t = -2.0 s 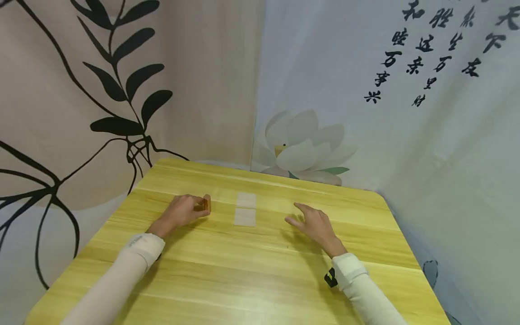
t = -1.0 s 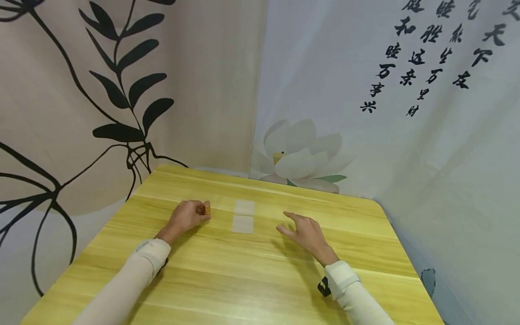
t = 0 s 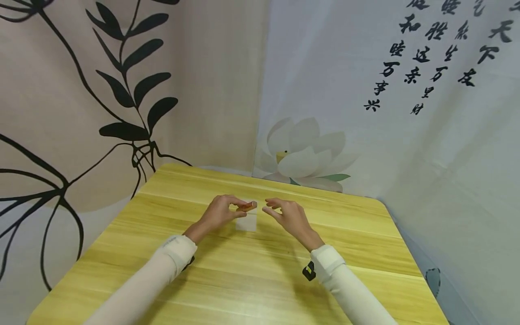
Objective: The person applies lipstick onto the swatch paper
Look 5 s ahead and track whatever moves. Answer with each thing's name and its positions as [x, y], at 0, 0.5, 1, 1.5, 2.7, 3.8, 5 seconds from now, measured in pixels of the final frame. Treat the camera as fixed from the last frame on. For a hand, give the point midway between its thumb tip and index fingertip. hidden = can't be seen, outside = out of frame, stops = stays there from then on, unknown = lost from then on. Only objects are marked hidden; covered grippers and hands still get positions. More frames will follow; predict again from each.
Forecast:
rose-gold lipstick cap: [252, 205] [256, 210] [258, 209] [261, 211] [272, 208] [305, 216] [301, 221]
right hand: [260, 205] [252, 209] [253, 210] [253, 210] [267, 209] [296, 218] [251, 201]

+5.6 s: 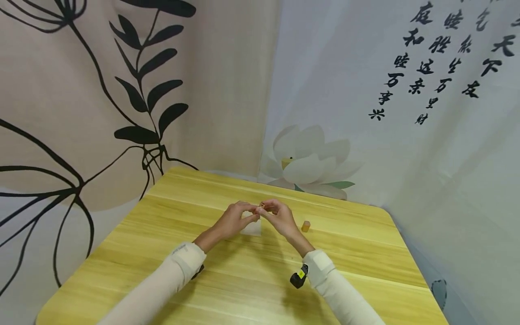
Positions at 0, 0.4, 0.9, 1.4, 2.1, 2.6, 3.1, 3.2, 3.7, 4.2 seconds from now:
rose-gold lipstick tube: [258, 209] [257, 210] [259, 210] [256, 210] [250, 200] [246, 198] [244, 201] [244, 201] stops
left hand: [256, 214] [256, 216] [258, 215] [255, 216] [247, 205] [242, 199] [240, 201] [240, 201] stops

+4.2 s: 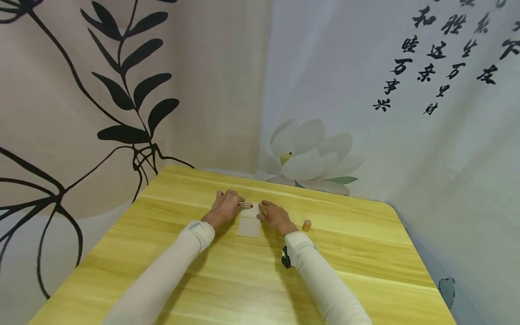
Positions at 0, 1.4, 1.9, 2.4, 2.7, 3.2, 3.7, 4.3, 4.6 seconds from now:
rose-gold lipstick tube: [244, 204] [242, 208] [241, 208] [239, 210] [240, 214] [240, 218] [243, 219] [241, 226] [240, 229]
left hand: [239, 205] [237, 209] [236, 208] [235, 211] [235, 215] [236, 218] [238, 220] [235, 226] [234, 229]
right hand: [255, 216] [256, 216] [253, 208] [255, 213] [251, 222] stops

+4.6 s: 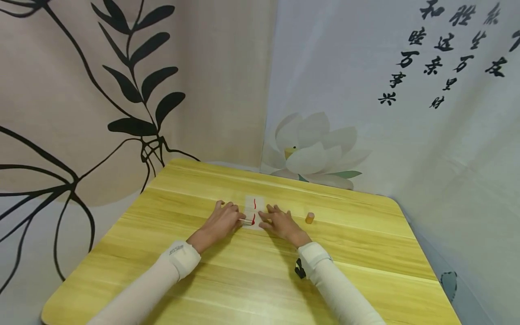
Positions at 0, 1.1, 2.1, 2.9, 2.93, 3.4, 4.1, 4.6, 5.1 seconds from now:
rose-gold lipstick tube: [245, 221] [244, 211] [243, 213] [252, 206] [253, 206] [261, 200] [264, 201] [266, 203] [267, 206]
rose-gold lipstick cap: [310, 218] [310, 218] hidden [301, 200] [299, 199] [291, 200] [282, 201] [284, 203] [285, 207]
left hand: [239, 220] [238, 214] [238, 216] [246, 210] [247, 210] [255, 203] [262, 203] [263, 204] [264, 209]
right hand: [254, 217] [255, 218] [281, 207] [297, 199] [296, 197] [284, 194] [264, 198] [265, 200] [266, 204]

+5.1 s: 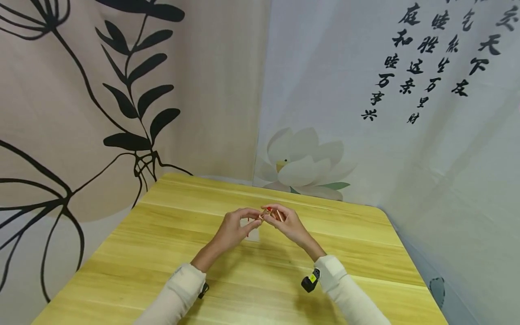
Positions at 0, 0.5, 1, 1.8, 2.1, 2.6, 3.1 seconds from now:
rose-gold lipstick tube: [261, 216] [260, 214] [261, 215] [258, 218] [258, 219] [254, 222] [253, 224]
rose-gold lipstick cap: [279, 216] [279, 215] [274, 217] [271, 208] [269, 209] [262, 216] [258, 218]
right hand: [260, 214] [259, 214] [262, 209] [269, 204] [266, 206] [259, 213] [254, 216]

